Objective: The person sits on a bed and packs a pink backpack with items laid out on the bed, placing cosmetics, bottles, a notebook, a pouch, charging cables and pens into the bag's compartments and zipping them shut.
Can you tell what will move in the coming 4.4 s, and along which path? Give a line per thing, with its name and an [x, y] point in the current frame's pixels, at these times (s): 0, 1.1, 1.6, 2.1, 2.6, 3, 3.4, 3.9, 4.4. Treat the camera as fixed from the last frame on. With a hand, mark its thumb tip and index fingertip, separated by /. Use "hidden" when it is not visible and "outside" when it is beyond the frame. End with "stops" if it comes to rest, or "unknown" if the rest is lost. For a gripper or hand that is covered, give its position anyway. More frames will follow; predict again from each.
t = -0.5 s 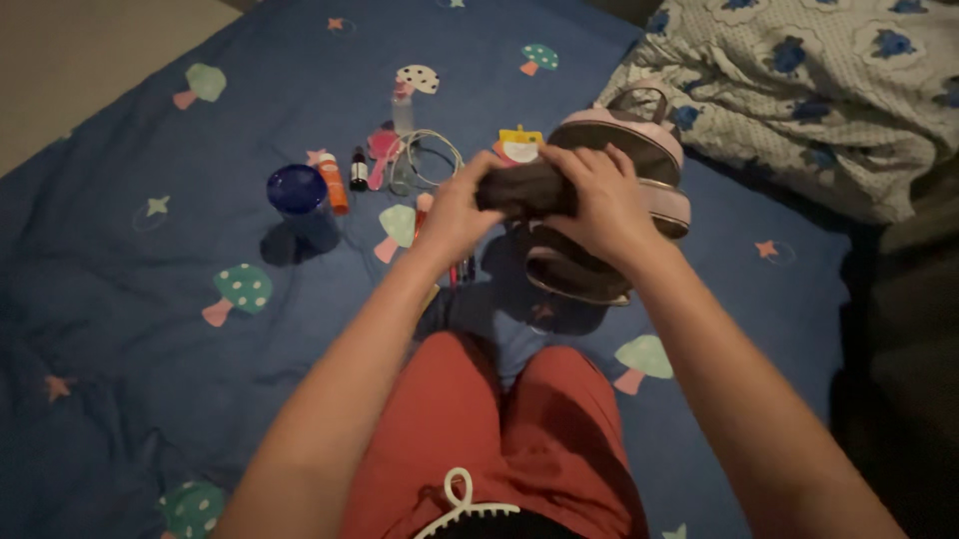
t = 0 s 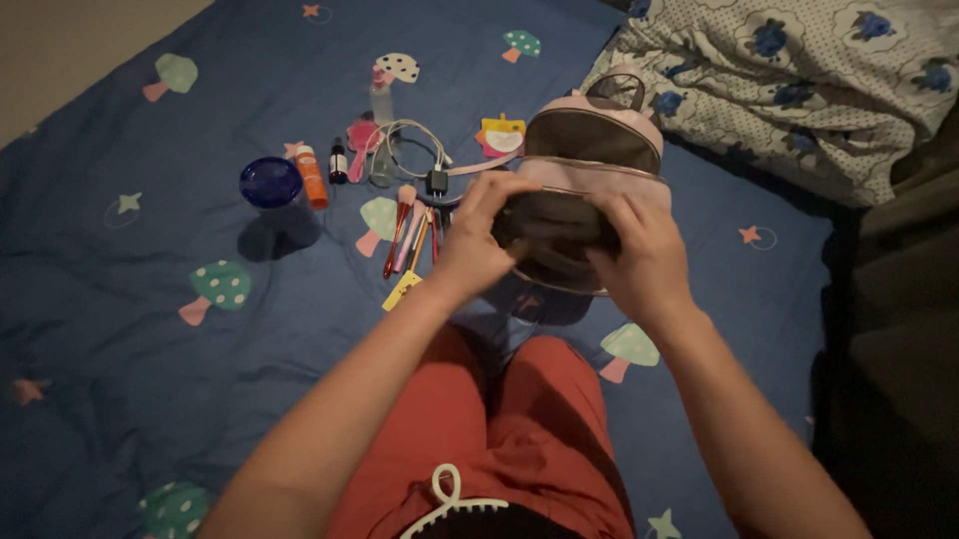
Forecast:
small dark pouch: [554, 228] [542, 276] [538, 276] [545, 276] [569, 270] hidden hidden hidden hidden
left hand: [537, 243]/[533, 191] [527, 292]/[486, 263] [531, 291]/[498, 266] [507, 278]/[503, 272] [549, 273]/[539, 270] [552, 272]/[548, 266] [550, 196]/[564, 196] [419, 165]/[446, 144] [367, 211]/[385, 197]
right hand: [592, 252]/[595, 203] [568, 299]/[569, 268] [567, 289]/[559, 275] [574, 283]/[571, 275] [592, 268]/[588, 259] [573, 269]/[577, 262] [607, 203]/[585, 200] [533, 137]/[497, 129] [421, 181]/[411, 187]

